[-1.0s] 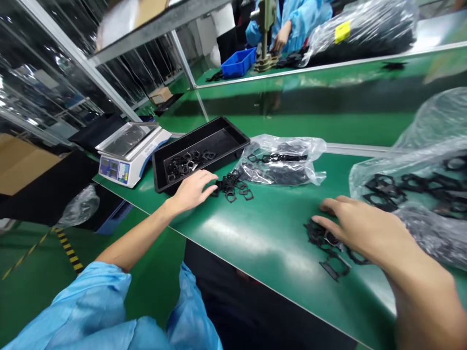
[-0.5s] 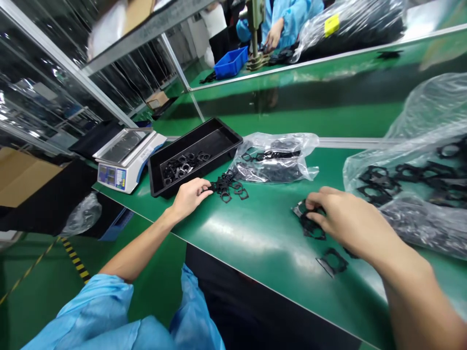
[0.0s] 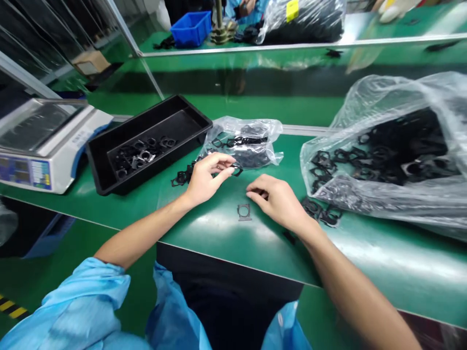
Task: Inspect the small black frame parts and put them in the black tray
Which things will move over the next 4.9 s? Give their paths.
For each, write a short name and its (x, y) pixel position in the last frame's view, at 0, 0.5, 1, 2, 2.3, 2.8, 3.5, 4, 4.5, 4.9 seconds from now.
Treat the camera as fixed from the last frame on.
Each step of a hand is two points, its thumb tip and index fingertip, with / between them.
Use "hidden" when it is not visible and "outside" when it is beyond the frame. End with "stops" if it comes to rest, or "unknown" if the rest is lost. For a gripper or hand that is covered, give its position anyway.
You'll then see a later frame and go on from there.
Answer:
small black plastic frame: (244, 212) (237, 209) (225, 226) (237, 183) stops
small black ring insert: (236, 170) (231, 177) (229, 175) (234, 182) stops
left hand: (231, 169)/(231, 164) (229, 175)/(232, 173) (227, 173)/(227, 170) (232, 180)/(232, 180) (235, 181)/(234, 182) (235, 182)/(234, 182) (234, 183)/(233, 182) (233, 182)/(231, 182) stops
right hand: (249, 195)/(246, 196) (238, 219)/(236, 210) (219, 252)/(223, 228) (237, 182)/(242, 197) (238, 182)/(243, 198) (237, 183)/(242, 200) (237, 182)/(242, 200) (237, 185)/(240, 198) (239, 189)/(235, 193) (240, 189)/(234, 188)

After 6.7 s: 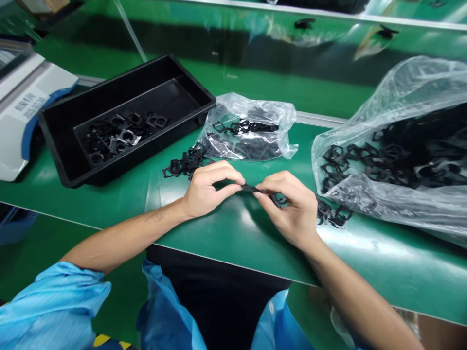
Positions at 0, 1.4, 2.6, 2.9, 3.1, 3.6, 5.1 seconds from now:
small black plastic frame: (250, 189) (252, 189) (255, 188) (253, 189) (254, 187) (259, 194) (260, 182)
small black ring insert: (248, 188) (251, 189) (254, 188) (252, 189) (253, 187) (259, 194) (259, 182)
left hand: (244, 184)/(243, 186) (250, 188)/(248, 184) (253, 190)/(248, 185) (254, 192)/(245, 185) (255, 188)/(245, 185) (256, 196)/(250, 192) (257, 181)/(251, 176)
right hand: (255, 191)/(254, 192) (256, 187)/(254, 186) (257, 184)/(259, 187) (254, 186)/(258, 189) (257, 186)/(257, 188) (266, 189)/(259, 181) (264, 184)/(261, 188)

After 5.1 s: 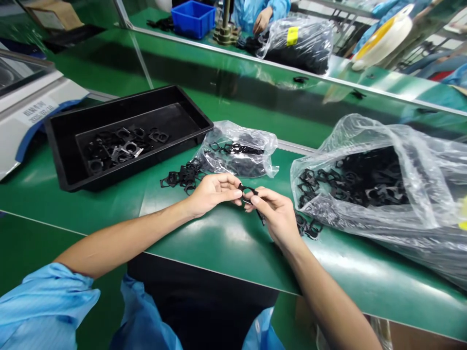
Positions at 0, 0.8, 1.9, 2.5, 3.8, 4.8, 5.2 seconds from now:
left hand: (245, 193)/(240, 189) (244, 196)/(243, 199) (246, 202)/(240, 196) (246, 194)/(242, 191) (244, 193)/(241, 189) (240, 192)/(240, 189) (178, 162)/(178, 154)
right hand: (250, 195)/(247, 199) (249, 194)/(248, 199) (248, 194)/(247, 199) (249, 196)/(251, 194) (240, 205)/(242, 190) (245, 192)/(247, 192) (269, 192)/(267, 191)

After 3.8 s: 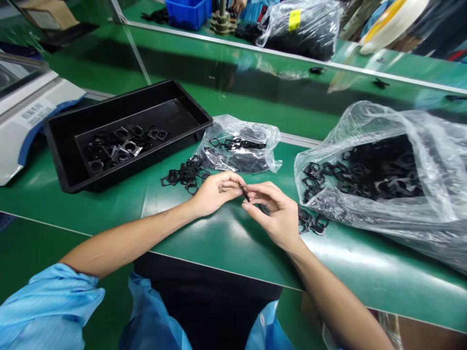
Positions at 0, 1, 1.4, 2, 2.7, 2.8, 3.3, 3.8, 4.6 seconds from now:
small black plastic frame: hidden hidden (274, 215) (252, 202) (248, 212) (248, 213) (256, 185) (251, 188) (249, 191)
small black ring insert: hidden hidden hidden (192, 183) (241, 161) (245, 168) (250, 183) (248, 187) (247, 189)
left hand: (246, 190)/(243, 186) (242, 189)/(242, 186) (177, 161)/(177, 152) (189, 178)/(193, 176) (238, 164)/(241, 160) (244, 169)/(246, 164) (246, 184)/(244, 179) (244, 184)/(242, 183) (244, 185)/(239, 187)
right hand: (243, 202)/(243, 187) (247, 188)/(250, 189) (272, 188)/(271, 187) (258, 204)/(243, 186) (246, 207)/(232, 203) (247, 204)/(235, 200) (257, 184)/(257, 179) (253, 189)/(257, 187) (249, 195)/(253, 190)

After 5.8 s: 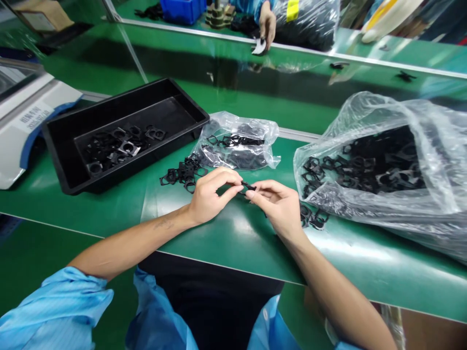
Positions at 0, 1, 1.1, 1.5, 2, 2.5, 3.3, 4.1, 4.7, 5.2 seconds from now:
left hand: (242, 186)/(240, 188) (241, 183)/(237, 182) (242, 182)/(238, 181) (242, 186)/(241, 187) (238, 183)/(245, 183) (243, 188)/(239, 188) (246, 189)/(241, 186) (247, 202)/(242, 195) (249, 197)/(242, 194) (247, 188)/(243, 185)
right hand: (244, 192)/(251, 189) (250, 187)/(251, 189) (250, 188)/(251, 189) (248, 191)/(259, 191) (247, 192)/(256, 182) (251, 190)/(253, 192) (249, 190)/(252, 192) (249, 190)/(253, 192) (249, 187)/(251, 191) (253, 185)/(253, 192)

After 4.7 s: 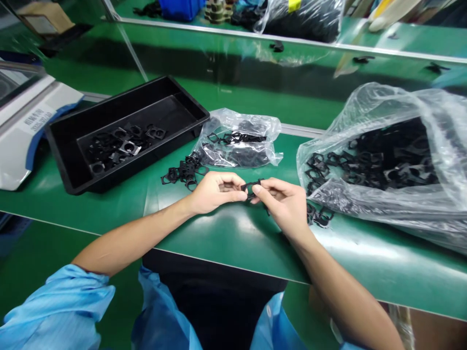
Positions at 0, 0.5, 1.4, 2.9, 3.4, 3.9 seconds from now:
left hand: (251, 195)/(244, 192) (248, 186)/(244, 183) (247, 187)/(239, 178) (244, 184)/(244, 180) (244, 188)/(241, 180) (247, 190)/(240, 188)

